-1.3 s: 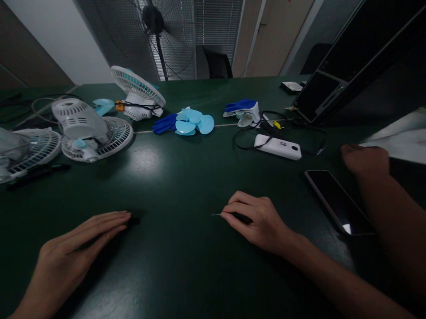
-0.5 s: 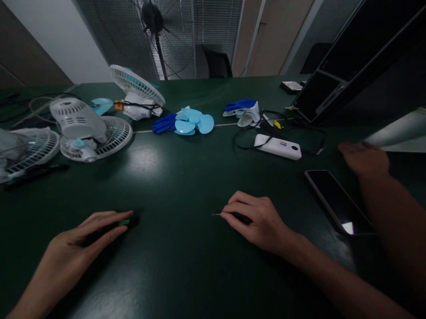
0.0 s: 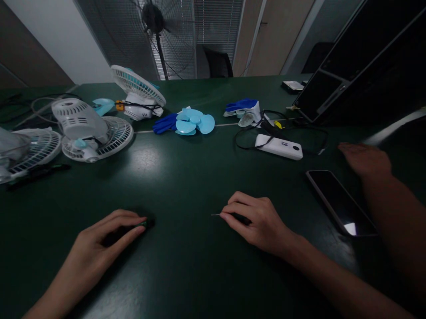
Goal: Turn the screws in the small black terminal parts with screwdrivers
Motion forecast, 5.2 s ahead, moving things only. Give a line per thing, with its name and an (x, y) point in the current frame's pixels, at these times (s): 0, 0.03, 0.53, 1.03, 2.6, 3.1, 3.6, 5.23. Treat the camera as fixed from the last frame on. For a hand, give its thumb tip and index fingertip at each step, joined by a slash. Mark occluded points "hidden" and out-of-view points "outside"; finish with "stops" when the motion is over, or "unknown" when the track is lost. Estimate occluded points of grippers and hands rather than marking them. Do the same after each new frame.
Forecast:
green-handled screwdriver: (226, 214) (226, 215) (216, 228) (216, 221) (226, 209) stops
small black terminal housing: (147, 222) (153, 223) (194, 228) (194, 230) hidden (116, 226) (116, 226) (119, 227)
tiny green circuit board: (142, 223) (148, 224) (194, 228) hidden hidden hidden hidden hidden
left hand: (142, 232)/(144, 222) (149, 232)/(150, 222) (198, 233)/(201, 227) (197, 236)/(200, 228) unknown
right hand: (226, 217)/(221, 216) (225, 218)/(220, 216) (216, 229)/(213, 229) (217, 222)/(211, 222) (227, 212)/(222, 210) stops

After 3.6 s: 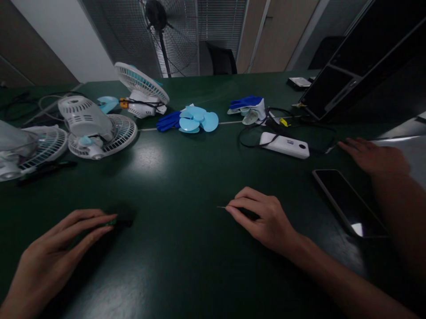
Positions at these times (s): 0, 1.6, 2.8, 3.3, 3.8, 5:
green-handled screwdriver: (231, 208) (231, 209) (226, 226) (227, 222) (217, 252) (158, 279)
small black terminal housing: (122, 222) (125, 224) (204, 226) (203, 227) (209, 226) (209, 226)
right hand: (232, 210)/(227, 209) (232, 212)/(226, 210) (227, 227)/(222, 225) (225, 224)/(221, 222) (224, 265)/(211, 256) (195, 279)/(184, 236)

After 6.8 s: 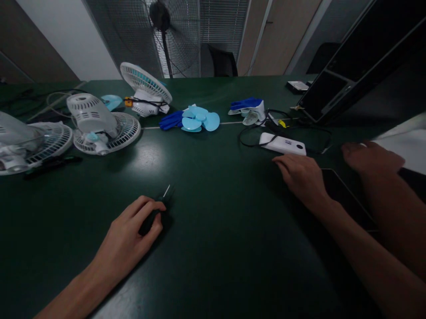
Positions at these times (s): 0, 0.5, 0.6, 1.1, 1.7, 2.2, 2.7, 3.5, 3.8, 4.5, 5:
green-handled screwdriver: (159, 204) (160, 204) (160, 204) (159, 204) (160, 203) (159, 202) (160, 202) (162, 206) (174, 231) (184, 232) (184, 230)
small black terminal housing: (212, 217) (212, 217) (212, 217) (212, 217) (279, 161) (279, 160) (278, 160) (244, 180) (216, 221) stops
tiny green circuit board: hidden hidden hidden hidden hidden hidden hidden (246, 180) (219, 220) stops
left hand: (163, 219)/(166, 210) (163, 218)/(166, 209) (163, 218)/(167, 210) (163, 218)/(167, 210) (163, 218)/(167, 209) (163, 217)/(166, 209) (163, 216)/(166, 209) (163, 220)/(168, 200) (165, 239)/(182, 224) (168, 244)/(190, 227) (173, 243)/(194, 226)
right hand: (278, 165)/(273, 160) (277, 168)/(271, 163) (277, 168)/(270, 163) (287, 160)/(284, 154) (286, 162)/(284, 157) (284, 161)/(283, 156) (282, 161)/(281, 157) (247, 185)/(243, 177) (221, 225)/(214, 219) (220, 230)/(211, 220) (219, 231)/(210, 219)

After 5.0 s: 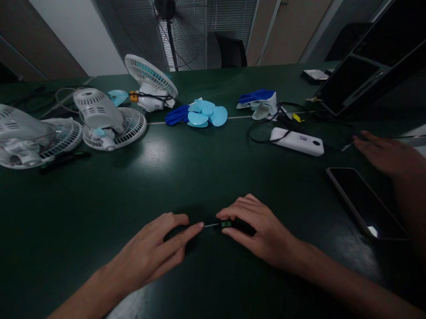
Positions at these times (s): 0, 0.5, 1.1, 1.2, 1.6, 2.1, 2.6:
green-handled screwdriver: (190, 229) (182, 209) (138, 179) stops
small black terminal housing: (224, 224) (223, 224) (271, 173) (280, 164) stops
tiny green circuit board: (226, 224) (252, 205) (278, 185) (285, 178) (287, 175) (287, 174) (286, 172)
left hand: (179, 242)/(201, 227) (172, 220)/(185, 199) (135, 187)/(140, 174) stops
right hand: (227, 232)/(218, 220) (229, 232)/(218, 221) (274, 179)/(267, 168) (281, 171)/(277, 160) (291, 169)/(287, 162) (290, 177)/(284, 173) (291, 176)/(289, 171)

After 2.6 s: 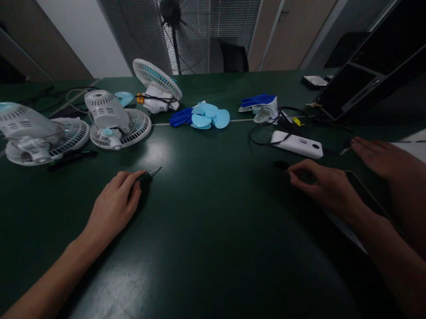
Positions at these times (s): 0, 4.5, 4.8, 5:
small black terminal housing: (282, 165) (283, 163) (285, 164) (272, 171)
right hand: (291, 177)/(289, 172) (283, 167)/(278, 156) (283, 168)/(283, 159) (271, 177)/(268, 169)

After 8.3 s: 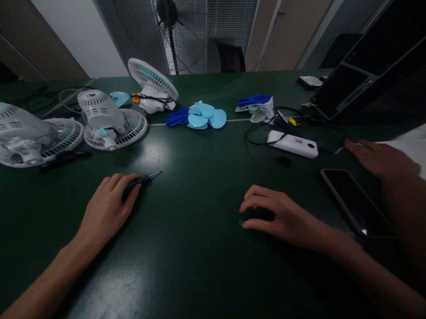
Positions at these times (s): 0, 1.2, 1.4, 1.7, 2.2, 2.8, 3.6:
tiny green circuit board: (242, 222) (260, 183) (260, 187) (259, 187) (267, 183) (287, 159) hidden
right hand: (250, 223)/(244, 210) (262, 186)/(264, 179) (263, 188)/(263, 187) (265, 190)/(263, 188) (268, 182)/(268, 180) (291, 163)/(288, 155) (289, 162)/(287, 156)

